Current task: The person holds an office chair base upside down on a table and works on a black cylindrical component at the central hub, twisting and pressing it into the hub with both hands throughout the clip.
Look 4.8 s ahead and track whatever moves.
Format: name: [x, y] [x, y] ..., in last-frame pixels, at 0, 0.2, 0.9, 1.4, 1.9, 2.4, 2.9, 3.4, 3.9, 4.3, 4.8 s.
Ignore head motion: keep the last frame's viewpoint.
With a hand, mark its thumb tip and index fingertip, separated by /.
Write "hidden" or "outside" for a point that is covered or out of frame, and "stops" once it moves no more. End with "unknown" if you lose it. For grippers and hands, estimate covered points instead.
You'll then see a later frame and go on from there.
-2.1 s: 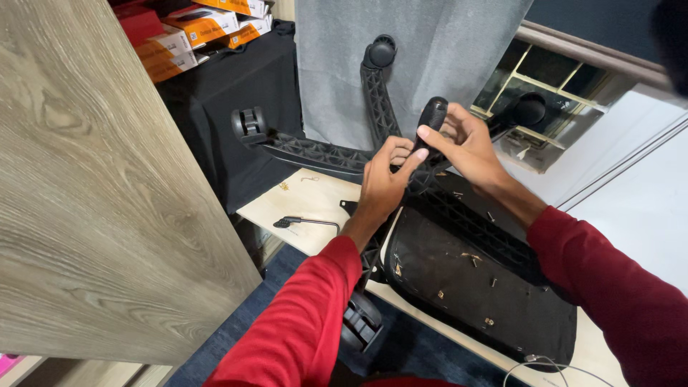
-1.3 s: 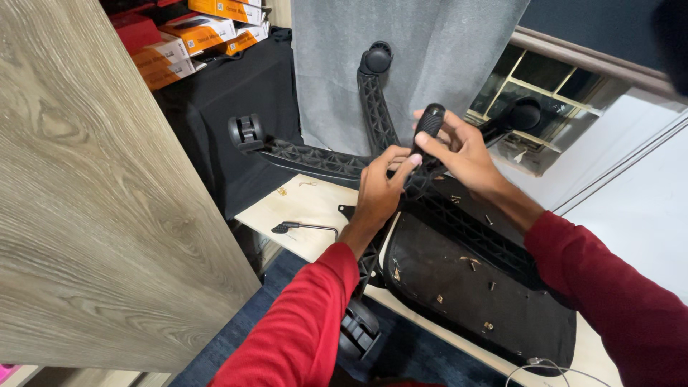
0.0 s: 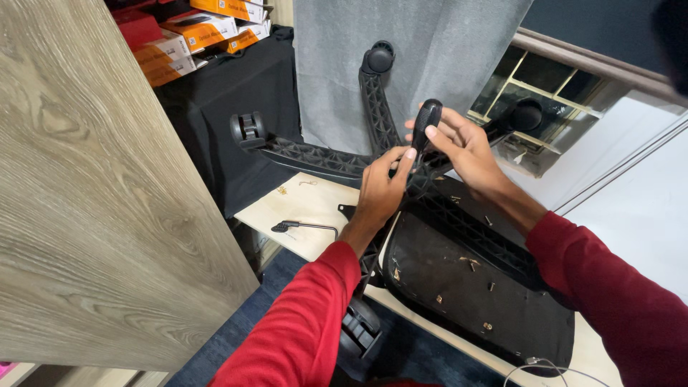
black-handled screwdriver: [424, 128] [431, 130] [434, 132] [429, 131] [418, 127] [428, 133] [427, 131] [452, 122] [438, 125] [430, 124] [428, 127]
left hand: [418, 155]/[414, 150] [422, 156]/[416, 155] [428, 155]/[417, 148] [421, 152]/[422, 152] [418, 152]/[418, 151] [431, 165]/[415, 146] [426, 161]/[412, 153] [417, 150]/[416, 151] [434, 150]/[423, 144] [429, 150]/[424, 149] [427, 151]/[428, 147]
right hand: [432, 132]/[422, 116] [423, 134]/[419, 116] [421, 136]/[422, 125] [434, 127]/[424, 112] [430, 140]/[422, 119] [422, 142]/[420, 119] [421, 145]/[422, 128] [459, 108]/[459, 89] [432, 129]/[427, 109] [426, 135]/[425, 114] [434, 130]/[425, 115]

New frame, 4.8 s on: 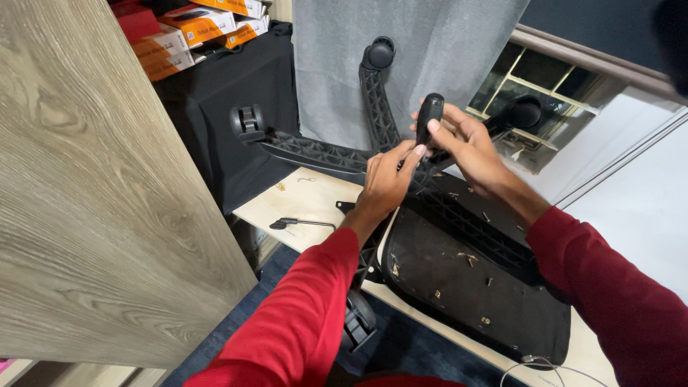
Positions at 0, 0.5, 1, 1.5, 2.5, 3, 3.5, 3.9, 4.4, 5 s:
left hand: [426, 147]/[427, 142] [421, 142]/[421, 144] [427, 153]/[416, 148] [434, 166]/[417, 156] [431, 156]/[420, 155] [429, 158]/[424, 157] [427, 156]/[424, 154] [424, 156]/[422, 152] [435, 165]/[422, 166] [433, 168]/[417, 158]
right hand: [433, 126]/[424, 111] [431, 126]/[421, 114] [416, 134]/[416, 114] [423, 139]/[425, 122] [431, 143]/[432, 121] [452, 131]/[434, 123] [447, 138]/[432, 130] [448, 137]/[433, 129] [440, 139]/[436, 119] [428, 139]/[425, 121]

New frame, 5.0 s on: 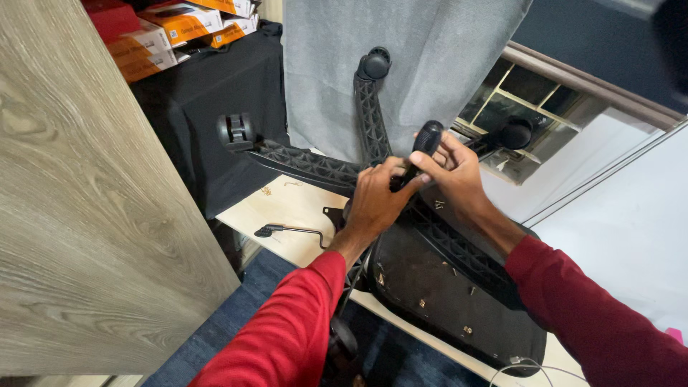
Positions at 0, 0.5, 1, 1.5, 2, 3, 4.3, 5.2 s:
black-handled screwdriver: [424, 146] [426, 147] [422, 146] [421, 144] [422, 146] [429, 149] [454, 145] [428, 149]
left hand: [421, 180]/[405, 169] [419, 177]/[406, 162] [425, 174]/[410, 163] [415, 170]/[413, 160] [421, 173]/[412, 163] [423, 176]/[414, 169] [402, 196]/[407, 160] [423, 178]/[419, 163]
right hand: [417, 152]/[415, 133] [413, 158]/[415, 130] [427, 145]/[420, 132] [440, 142]/[424, 129] [432, 150]/[425, 133] [425, 150]/[425, 128] [480, 121]/[470, 111] [433, 163]/[428, 133]

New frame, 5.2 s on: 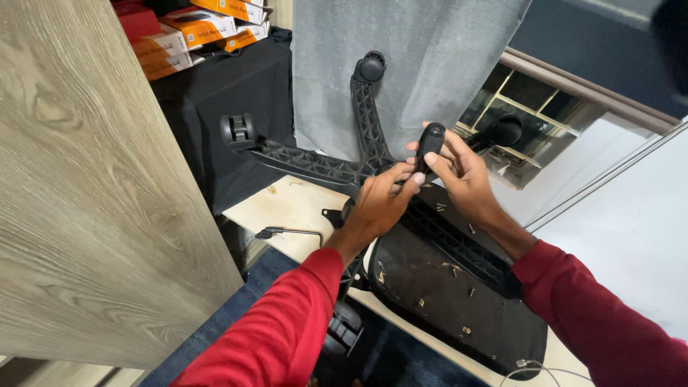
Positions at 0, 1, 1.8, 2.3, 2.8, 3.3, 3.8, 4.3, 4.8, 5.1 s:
black-handled screwdriver: [428, 148] [439, 159] [426, 154] [430, 154] [422, 153] [424, 154] [427, 153] [430, 158] [426, 153] [431, 159]
left hand: [422, 176]/[419, 162] [436, 184]/[413, 176] [421, 183]/[409, 172] [419, 184]/[413, 178] [419, 181]/[415, 171] [419, 179]/[420, 174] [419, 176]/[421, 172] [421, 197]/[409, 177] [419, 183]/[416, 177] [419, 188]/[413, 177]
right hand: [432, 161]/[428, 133] [419, 172]/[432, 155] [411, 155]/[418, 139] [414, 160]/[423, 141] [411, 167]/[415, 140] [425, 168]/[424, 138] [424, 169]/[425, 141] [414, 170]/[422, 147] [418, 167]/[419, 138] [416, 170]/[419, 145]

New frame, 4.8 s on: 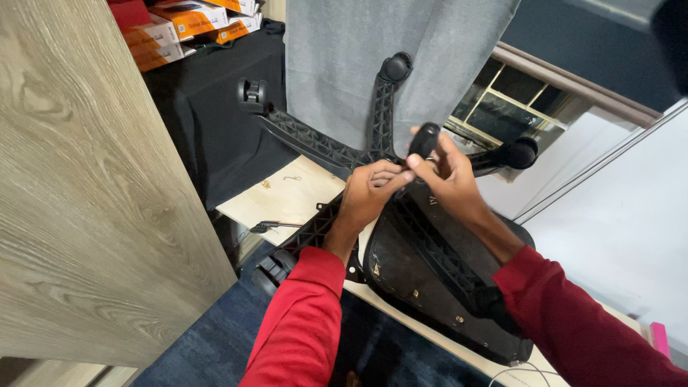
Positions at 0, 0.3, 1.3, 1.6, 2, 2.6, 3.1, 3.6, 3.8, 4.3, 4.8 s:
black-handled screwdriver: [420, 146] [425, 152] [415, 147] [416, 147] [415, 145] [417, 147] [443, 140] [424, 153] [421, 153] [418, 147] [412, 142]
left hand: [414, 175]/[411, 170] [414, 180]/[408, 171] [411, 172]/[415, 169] [413, 174]/[410, 169] [410, 172]/[408, 167] [413, 181]/[405, 166] [406, 180]/[402, 163] [397, 195]/[403, 177] [389, 197]/[397, 184] [418, 182]/[398, 167] [414, 167]/[409, 162]
right hand: [413, 160]/[414, 131] [411, 163]/[414, 139] [417, 165]/[417, 138] [408, 166]/[409, 138] [410, 166]/[411, 136] [410, 161]/[410, 142] [444, 135]/[447, 120] [418, 156]/[423, 138] [420, 159]/[417, 135] [400, 155]/[405, 140] [404, 153]/[403, 131]

